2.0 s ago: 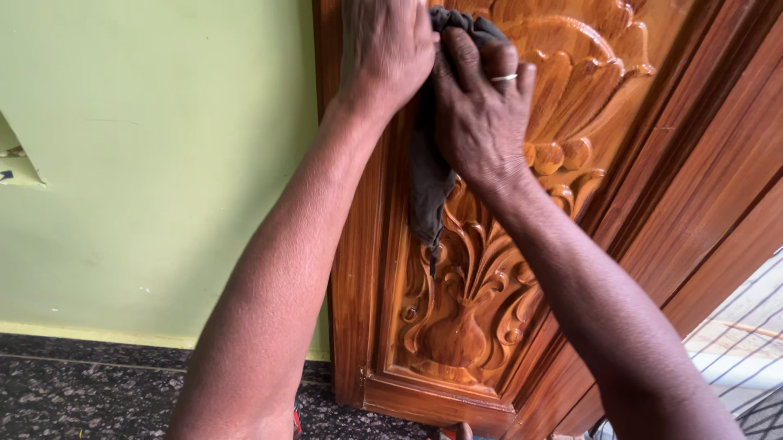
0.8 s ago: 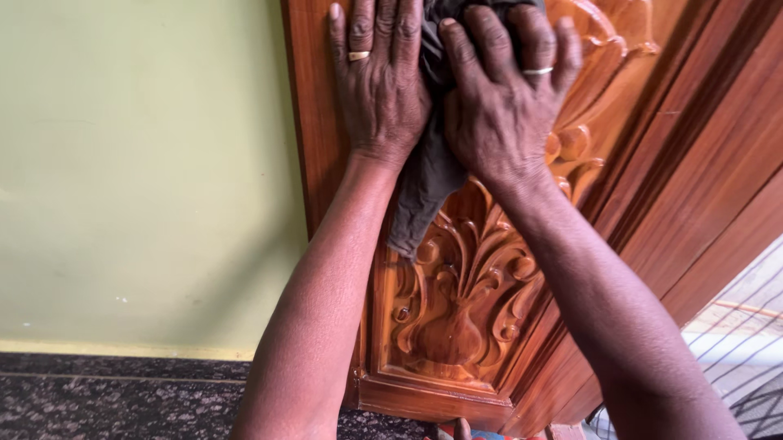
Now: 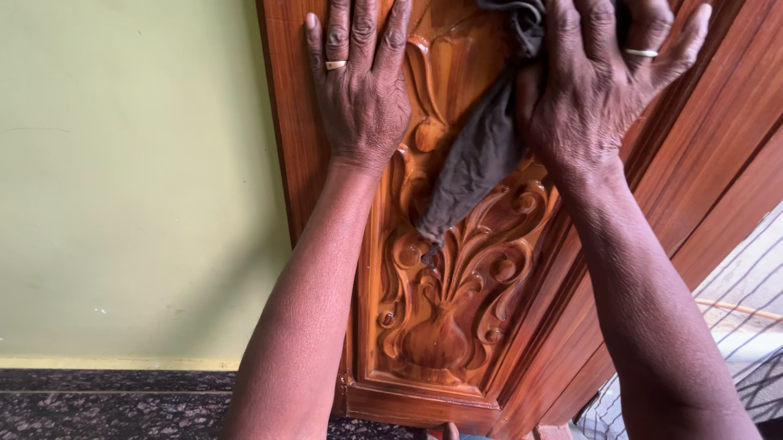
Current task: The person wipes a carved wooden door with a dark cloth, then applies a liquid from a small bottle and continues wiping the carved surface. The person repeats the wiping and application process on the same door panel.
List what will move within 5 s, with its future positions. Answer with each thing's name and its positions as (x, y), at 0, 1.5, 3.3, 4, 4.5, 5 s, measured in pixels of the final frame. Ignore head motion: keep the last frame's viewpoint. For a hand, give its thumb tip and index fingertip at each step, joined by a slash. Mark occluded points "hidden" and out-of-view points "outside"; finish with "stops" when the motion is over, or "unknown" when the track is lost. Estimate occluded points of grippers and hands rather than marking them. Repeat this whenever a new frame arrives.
dark grey cloth: (492, 128) (539, 150) (566, 157) (553, 219) (591, 201) (574, 248)
left hand: (385, 50)/outside (376, 41)/outside (383, 64)/(390, 26) unknown
right hand: (556, 71)/outside (583, 148)/(606, 84) (669, 65)/(679, 58) (601, 189)/(618, 158) (584, 213)/(606, 190) (559, 273)/(573, 251)

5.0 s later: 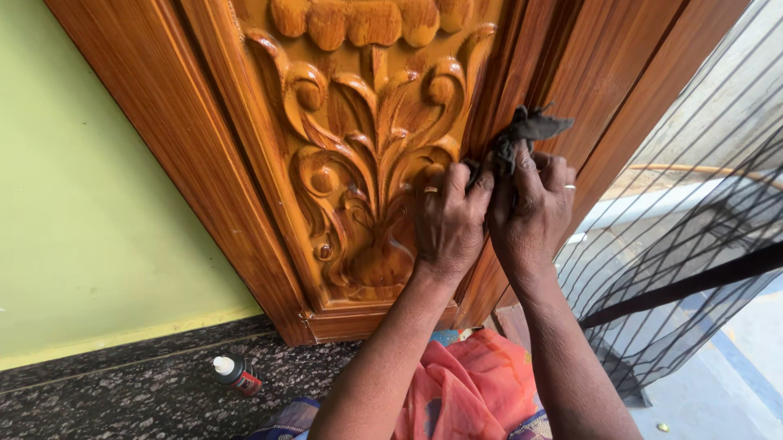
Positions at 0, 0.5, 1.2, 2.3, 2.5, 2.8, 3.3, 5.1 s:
dark grey cloth: (520, 134) (490, 207) (470, 256) (396, 314) (338, 319) (319, 303) (286, 279) outside
left hand: (481, 192)/(488, 165) (475, 253)/(477, 226) (455, 285)/(456, 271) (407, 340)/(388, 315) (356, 335)/(332, 318) (306, 318)/(304, 303) (301, 293)/(275, 272) outside
right hand: (504, 170)/(518, 139) (489, 230)/(495, 208) (469, 278)/(473, 267) (404, 330)/(405, 317) (360, 341)/(351, 322) (317, 339)/(321, 305) (259, 322)/(282, 256) outside

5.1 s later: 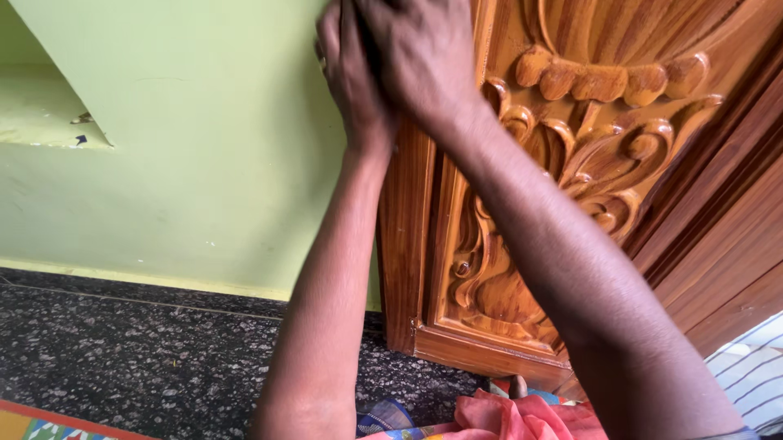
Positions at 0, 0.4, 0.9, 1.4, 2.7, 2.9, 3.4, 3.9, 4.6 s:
dark grey cloth: (369, 49) (377, 119) (383, 242) (395, 309) (657, 144) (697, 68) outside outside (487, 46)
left hand: (388, 28)/outside (403, 164)/(369, 136) (404, 261)/(382, 246) (394, 304)/(398, 301) (565, 159)/(560, 130) (573, 126)/(572, 90) (530, 120)/(512, 55) (526, 125)/(505, 62) (524, 134)/(502, 77)
right hand: (383, 31)/outside (384, 157)/(374, 123) (390, 264)/(380, 242) (408, 330)/(396, 299) outside outside outside outside outside

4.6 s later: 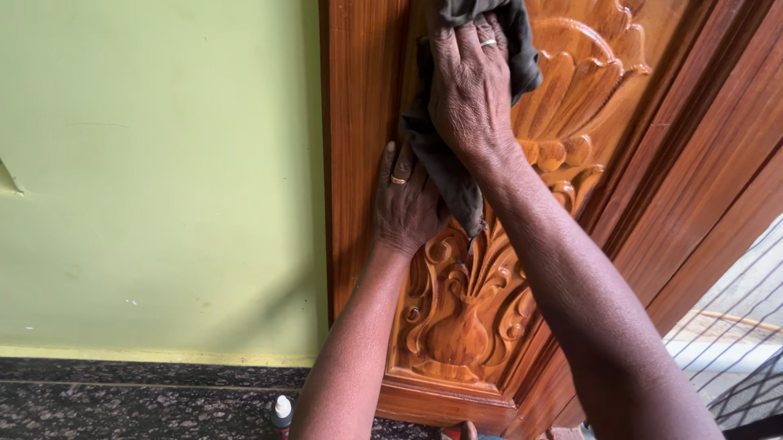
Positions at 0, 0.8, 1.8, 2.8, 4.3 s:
dark grey cloth: (438, 122) (499, 104) (577, 146) (570, 160) (563, 140)
right hand: (449, 61)/outside (518, 67)/(543, 1) (622, 114)/(663, 49) (600, 147)/(634, 100) (611, 101)/(634, 28)

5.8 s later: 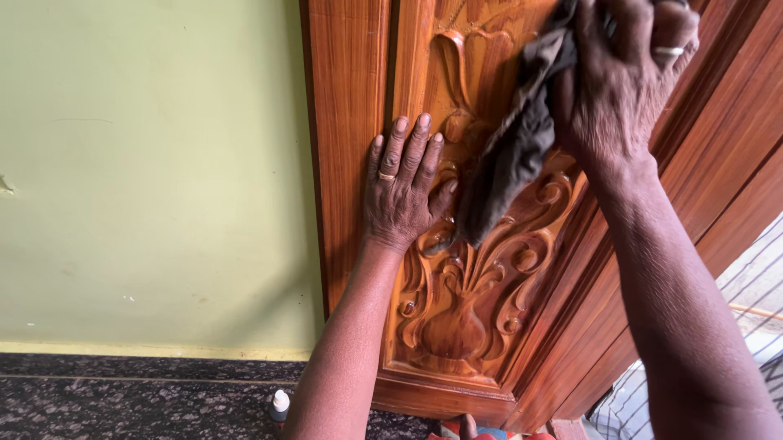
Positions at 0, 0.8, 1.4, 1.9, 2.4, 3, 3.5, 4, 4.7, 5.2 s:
dark grey cloth: (526, 120) (502, 111) (487, 107) (482, 107) (478, 115) (476, 115) (470, 121) (464, 147) (463, 143) (479, 127)
left hand: (455, 179)/(437, 132) (454, 177)/(436, 132) (452, 177)/(435, 135) (450, 159)/(438, 124) (478, 124)/(445, 65) (472, 121)/(446, 66) (475, 121)/(454, 65) (482, 129)/(447, 71) (482, 131)/(439, 71) (455, 125)/(440, 93)
right hand: (576, 70)/outside (544, 63)/outside (526, 66)/outside (506, 66)/outside (493, 83)/(500, 15) (494, 83)/(496, 7) (491, 83)/(491, 8) (466, 84)/(454, 19) (445, 77)/(427, 24) (495, 43)/outside

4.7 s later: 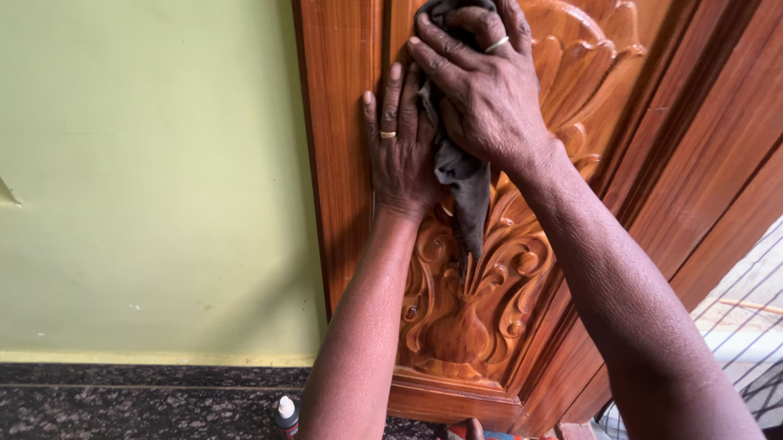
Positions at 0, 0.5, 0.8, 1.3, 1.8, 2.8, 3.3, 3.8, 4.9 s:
dark grey cloth: (453, 147) (468, 130) (489, 118) (449, 131) (477, 122) (486, 112) (475, 112) (524, 121) (521, 124)
left hand: (472, 135)/(427, 77) (445, 129)/(429, 98) (448, 131)/(426, 90) (463, 135)/(430, 83) (440, 127)/(429, 92) (441, 132)/(422, 89) (433, 133)/(420, 91) stops
right hand: (432, 83)/(412, 32) (481, 48)/outside (535, 56)/outside (477, 21)/outside (518, 34)/outside (534, 54)/outside (529, 39)/outside (575, 65)/outside (595, 50)/outside

